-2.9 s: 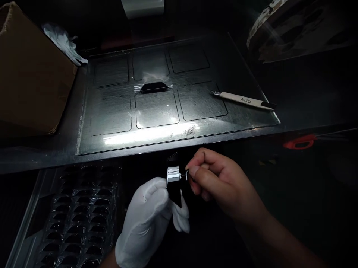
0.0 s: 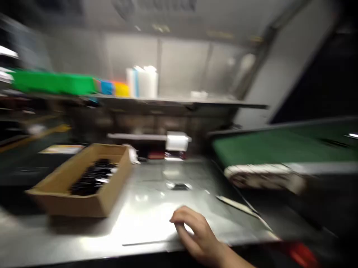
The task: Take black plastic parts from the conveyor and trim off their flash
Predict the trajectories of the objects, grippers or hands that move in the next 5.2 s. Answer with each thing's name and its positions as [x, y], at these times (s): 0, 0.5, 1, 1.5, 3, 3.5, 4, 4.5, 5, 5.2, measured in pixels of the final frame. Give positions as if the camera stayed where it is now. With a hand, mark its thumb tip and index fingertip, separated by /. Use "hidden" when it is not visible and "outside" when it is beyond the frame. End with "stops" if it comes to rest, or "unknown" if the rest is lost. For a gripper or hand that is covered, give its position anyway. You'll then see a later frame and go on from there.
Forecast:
white-handled trimming knife: [238, 206] [242, 215] outside outside outside outside outside outside outside outside
right hand: [183, 224]/[175, 223] [239, 219]/[232, 213] outside outside outside outside/[223, 261] outside outside outside unknown

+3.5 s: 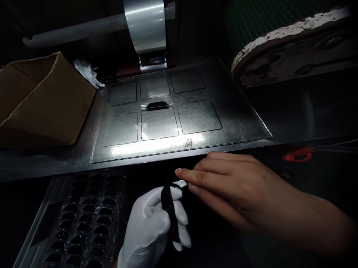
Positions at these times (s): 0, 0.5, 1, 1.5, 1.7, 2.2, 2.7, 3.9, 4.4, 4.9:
glossy black plastic part: [169, 211] [165, 210] [168, 210] [168, 213] [163, 212] [145, 193] [146, 197] [158, 218] [166, 218] [144, 223]
white-handled trimming knife: [185, 185] [172, 187] [175, 185] [175, 190] [175, 191] [175, 193] [175, 196] [176, 186] [174, 190] [195, 125]
left hand: [170, 205]/[182, 210] [171, 208]/[175, 207] [175, 201]/[179, 200] [170, 202]/[178, 217] [159, 202]/[177, 199] [140, 192]/[145, 180] [142, 197]/[144, 182] [154, 208]/[177, 206] [164, 202]/[184, 207] [136, 206]/[165, 205]
right hand: [196, 187]/[178, 171] [181, 190]/[169, 179] [181, 188]/[177, 179] [192, 195]/[190, 194] unknown

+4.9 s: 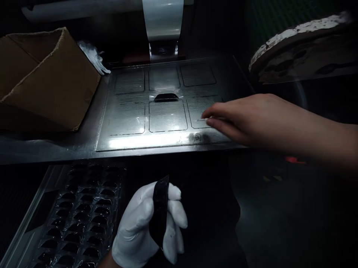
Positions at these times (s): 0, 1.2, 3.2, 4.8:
glossy black plastic part: [159, 211] hidden [168, 177] [162, 78]
white-handled trimming knife: [206, 119] [226, 108] [226, 108] hidden
red air blow gun: [295, 159] [266, 206] [308, 156] [308, 156]
left hand: [149, 195]/[181, 195] [181, 173]/[181, 171] [156, 178]/[163, 157] unknown
right hand: [211, 120]/[207, 116] [248, 214]/[242, 209] [237, 170]/[230, 168] [202, 86]/[199, 90]

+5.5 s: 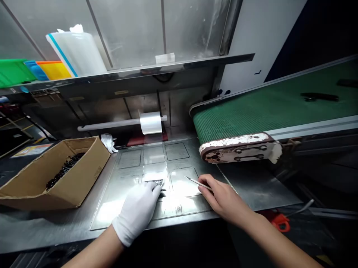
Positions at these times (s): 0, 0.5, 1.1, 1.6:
glossy black plastic part: [159, 192] [154, 197] [154, 197] [162, 197]
white-handled trimming knife: [202, 185] [153, 188] [165, 185] [193, 178]
left hand: [157, 194]/[160, 193] [137, 191]/[142, 185] [141, 193]/[145, 190] [154, 198]/[161, 200]
right hand: [202, 187]/[199, 186] [167, 190]/[159, 187] [180, 187]/[173, 187] [204, 183]/[196, 175]

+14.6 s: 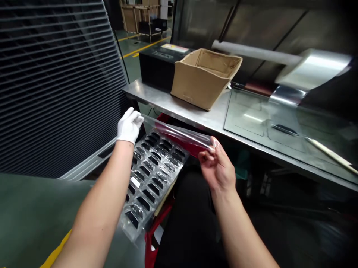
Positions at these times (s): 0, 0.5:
clear plastic sheet: [176, 134] [141, 170]
left hand: [137, 113]/[133, 108] [94, 135]/[96, 122]
right hand: [215, 146]/[214, 138] [169, 211]/[170, 191]

